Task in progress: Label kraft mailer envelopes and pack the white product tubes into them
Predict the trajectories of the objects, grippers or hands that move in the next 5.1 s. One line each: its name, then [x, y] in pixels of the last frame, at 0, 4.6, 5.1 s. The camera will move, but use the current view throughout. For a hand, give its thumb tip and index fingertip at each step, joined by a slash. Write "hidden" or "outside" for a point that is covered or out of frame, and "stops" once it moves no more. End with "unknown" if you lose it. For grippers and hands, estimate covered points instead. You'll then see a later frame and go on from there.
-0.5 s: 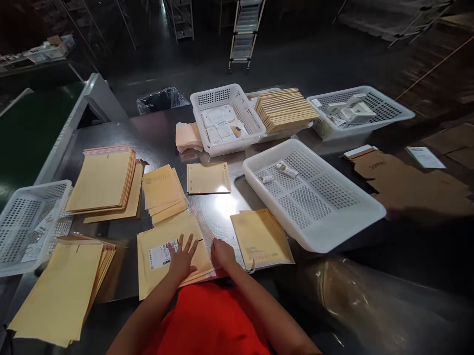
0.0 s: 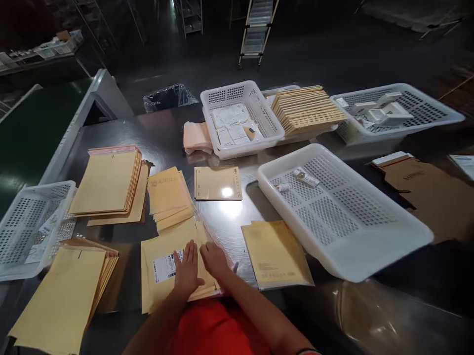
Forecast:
labeled kraft mailer: hidden [182, 262] [184, 273]
white product tube: [282, 187] [296, 200] hidden
left hand: [201, 277]/[197, 245] [207, 264]/[208, 268] [181, 287]/[189, 287]
right hand: [204, 248]/[203, 248] [286, 201]/[283, 196] [214, 272]/[208, 252]

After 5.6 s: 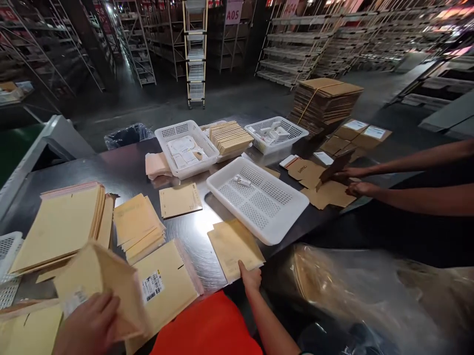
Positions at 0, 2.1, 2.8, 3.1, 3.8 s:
small printed kraft envelope: [237, 248] [195, 229] [199, 272] [199, 279] [210, 264]
right hand: [240, 260]/[248, 264] [207, 224]/[202, 223] [218, 261]/[212, 250] [221, 271]/[215, 260] unknown

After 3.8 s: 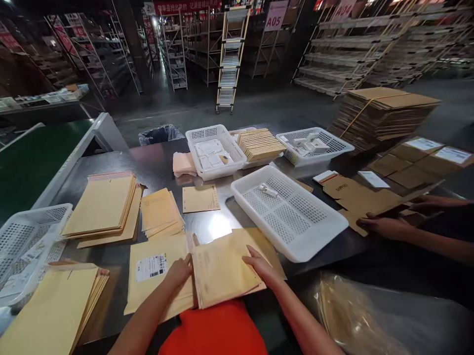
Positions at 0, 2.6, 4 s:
labeled kraft mailer: [159, 273] [171, 275] [163, 278]
left hand: [188, 272]/[193, 268] [180, 293]/[183, 262] [178, 287]/[179, 263]

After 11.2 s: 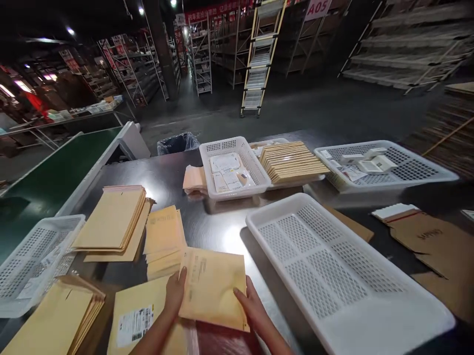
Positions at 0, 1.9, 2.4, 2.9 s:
labeled kraft mailer: [152, 320] [176, 343] [174, 326] [175, 326]
left hand: [186, 265]/[191, 281] [208, 328]/[214, 332] [190, 343]/[193, 307] [193, 345]/[199, 308]
right hand: [234, 285]/[234, 275] [198, 325]/[196, 315] outside/[220, 354] unknown

